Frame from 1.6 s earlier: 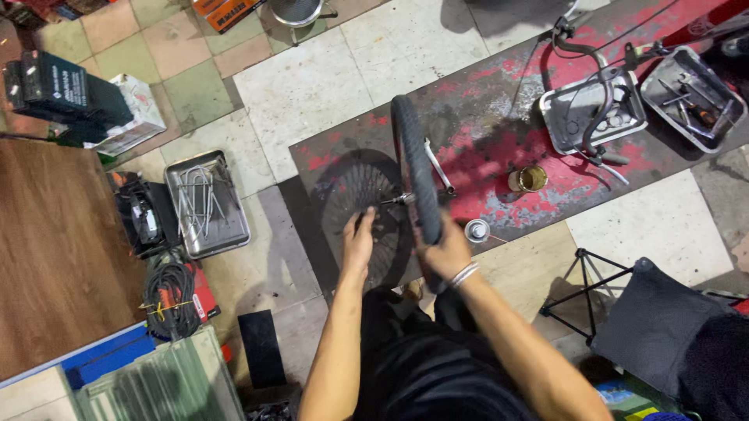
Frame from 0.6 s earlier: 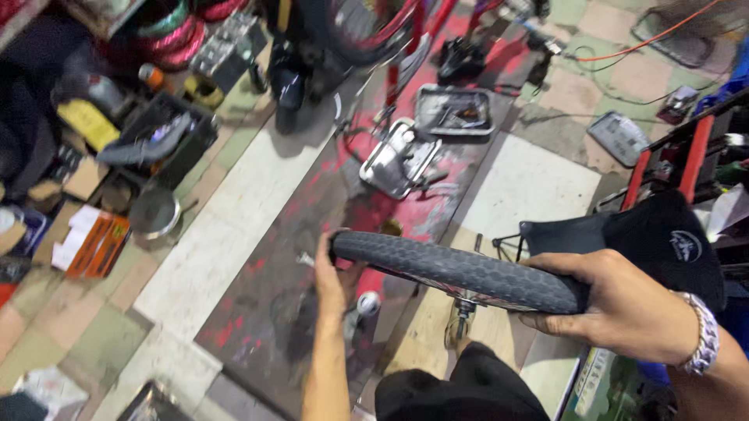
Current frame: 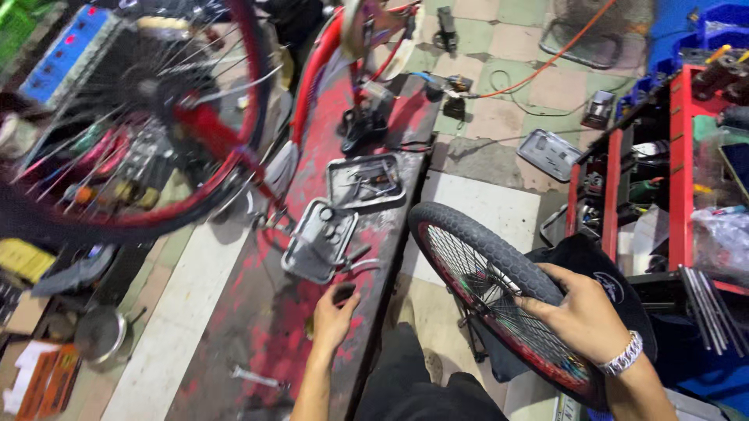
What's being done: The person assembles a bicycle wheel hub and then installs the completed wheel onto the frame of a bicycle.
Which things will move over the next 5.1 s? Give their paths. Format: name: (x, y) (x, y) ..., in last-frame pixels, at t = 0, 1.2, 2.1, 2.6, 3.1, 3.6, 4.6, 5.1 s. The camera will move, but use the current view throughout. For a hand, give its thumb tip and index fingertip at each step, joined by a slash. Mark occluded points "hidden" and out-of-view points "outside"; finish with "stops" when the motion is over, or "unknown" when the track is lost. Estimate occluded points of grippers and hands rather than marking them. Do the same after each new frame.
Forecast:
bicycle wheel with red rim: (503, 302) outside outside outside outside outside outside outside
left hand: (358, 295)/(352, 285) (488, 68)/(482, 73) (486, 2)/(480, 10) outside outside outside outside outside
right hand: (517, 300)/(524, 275) outside outside outside outside outside outside outside

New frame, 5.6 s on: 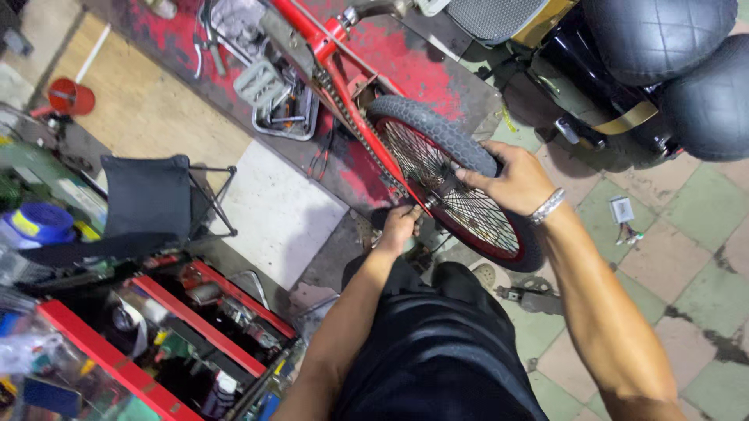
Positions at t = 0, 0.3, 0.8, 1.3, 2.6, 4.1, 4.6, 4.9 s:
bicycle wheel with red rim: (451, 185) (444, 187) (424, 165) (437, 163) (451, 164) (455, 171) stops
bicycle chain: (360, 138) (360, 138) (360, 138) (360, 138) (379, 147) (393, 150) stops
left hand: (420, 206)/(423, 214) (410, 205)/(416, 209) (392, 194)/(397, 198) (403, 190)/(395, 185) (435, 204)/(420, 208) (441, 202)/(424, 206) stops
right hand: (465, 176)/(472, 150) (572, 150)/(560, 145) (481, 216)/(485, 178) (492, 216)/(488, 197) (498, 198)/(492, 184) (477, 168)/(476, 162) stops

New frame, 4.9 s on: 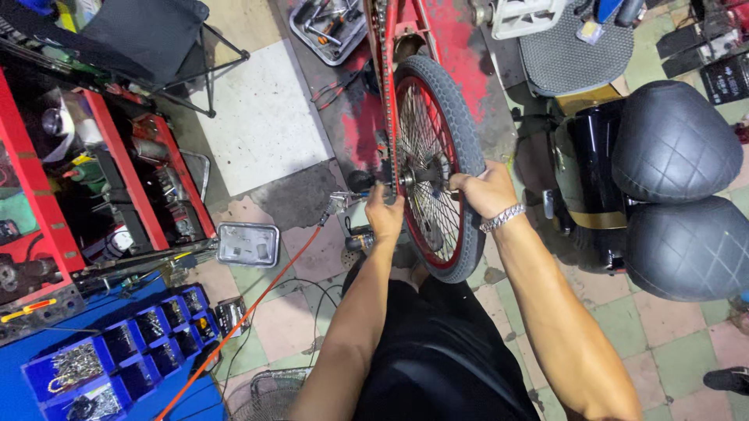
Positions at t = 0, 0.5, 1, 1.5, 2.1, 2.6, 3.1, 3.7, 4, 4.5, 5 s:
bicycle wheel with red rim: (434, 170) (435, 159) (437, 153) (435, 143) (466, 168) stops
bicycle chain: (391, 111) (393, 104) (392, 98) (382, 86) (413, 84) (426, 70) (419, 80) (418, 105) (418, 105) (417, 100) (414, 105)
gray pedal with crank arm: (525, 16) (525, 16) (525, 16) (525, 16) (525, 16) (525, 16) (525, 16) (525, 16) outside outside outside
gray pedal with crank arm: hidden hidden hidden hidden outside outside outside outside outside outside (355, 5)
left hand: (400, 194)/(384, 185) (404, 179)/(391, 172) (403, 179)/(384, 169) (399, 175)/(385, 162) (374, 132)/(370, 125) (380, 75)/(381, 68) (383, 65)/(383, 59) (405, 44)/(375, 19) (426, 27)/(385, 1) (421, 38)/(392, 25) (419, 37)/(393, 37)
right hand: (453, 179)/(453, 173) (454, 164)/(456, 156) (451, 153)/(462, 139) (463, 159)/(484, 133) (437, 99)/(447, 74) outside (426, 13)/outside (508, 30)/outside outside outside outside

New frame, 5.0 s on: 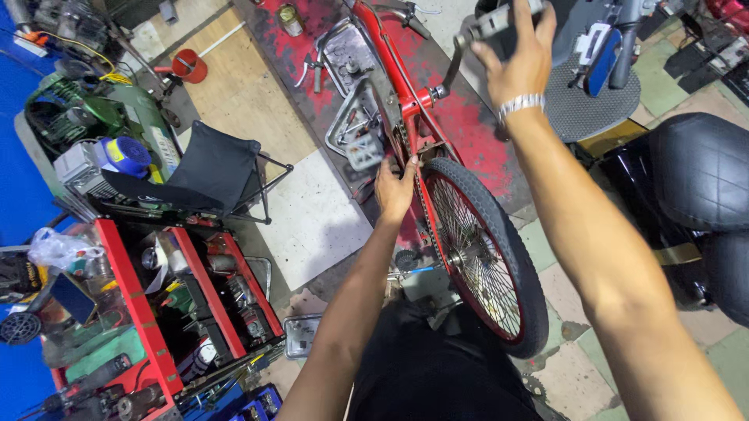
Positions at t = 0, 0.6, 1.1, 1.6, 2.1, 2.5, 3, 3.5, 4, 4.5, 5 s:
bicycle wheel with red rim: (479, 255) (479, 255) (452, 252) (451, 248) (451, 246) (453, 250) (448, 248) (453, 246) (449, 250) (456, 254) (456, 254)
bicycle chain: (424, 210) (409, 191) (411, 214) (412, 207) (411, 207) (413, 210) (405, 212) (402, 200) (402, 200) (402, 200) (397, 178)
gray pedal with crank arm: (503, 20) hidden hidden hidden hidden hidden hidden hidden hidden hidden (494, 51)
gray pedal with crank arm: (364, 152) (352, 173) (352, 173) (352, 173) (352, 173) (352, 173) (352, 173) (352, 173) (352, 173) (369, 182) (341, 138)
left hand: (416, 160)/(397, 161) (428, 223)/(419, 222) (441, 287)/(428, 270) (443, 286)/(427, 269) (441, 280)/(428, 272) (440, 276)/(430, 273) (435, 275)/(428, 267) (425, 277)/(423, 277) (397, 246)/(402, 246) (382, 198)/(367, 168) (338, 153)/(341, 130)
right hand: (477, 54)/outside (473, 204)/(482, 187) (481, 277)/(501, 253) (464, 237)/(478, 208) (457, 231)/(470, 203) (456, 228)/(470, 200) (451, 225)/(465, 197) (451, 220)/(463, 191) (436, 210)/(446, 182) (440, 135)/(446, 102) (402, 158)/(404, 131)

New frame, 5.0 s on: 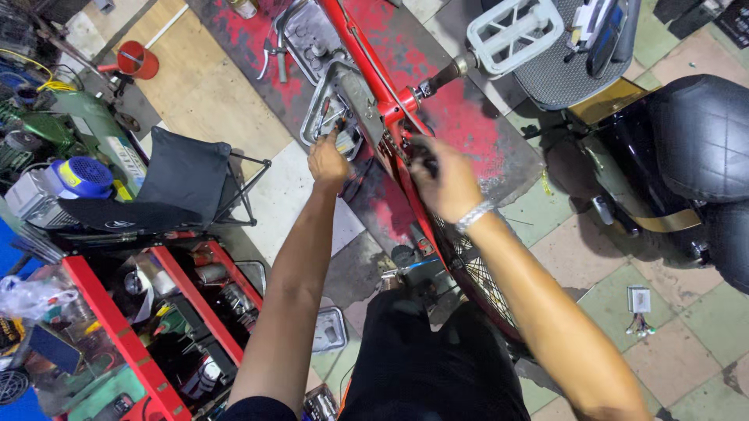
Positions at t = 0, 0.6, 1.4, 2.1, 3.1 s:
bicycle chain: (407, 181) (388, 164) (384, 150) (381, 146) (398, 223)
gray pedal with crank arm: (515, 32) (515, 32) (513, 97) (515, 76) hidden
gray pedal with crank arm: (339, 143) (337, 130) (298, 57) (309, 77) hidden
left hand: (335, 156)/(335, 131) (335, 153)/(334, 123) (290, 85)/(283, 54) (302, 98)/(292, 71) (400, 293)/(395, 287)
right hand: (416, 164)/(415, 134) (385, 144)/(390, 130) (392, 160)/(388, 128) (387, 147)/(390, 129) (511, 311)/(532, 284)

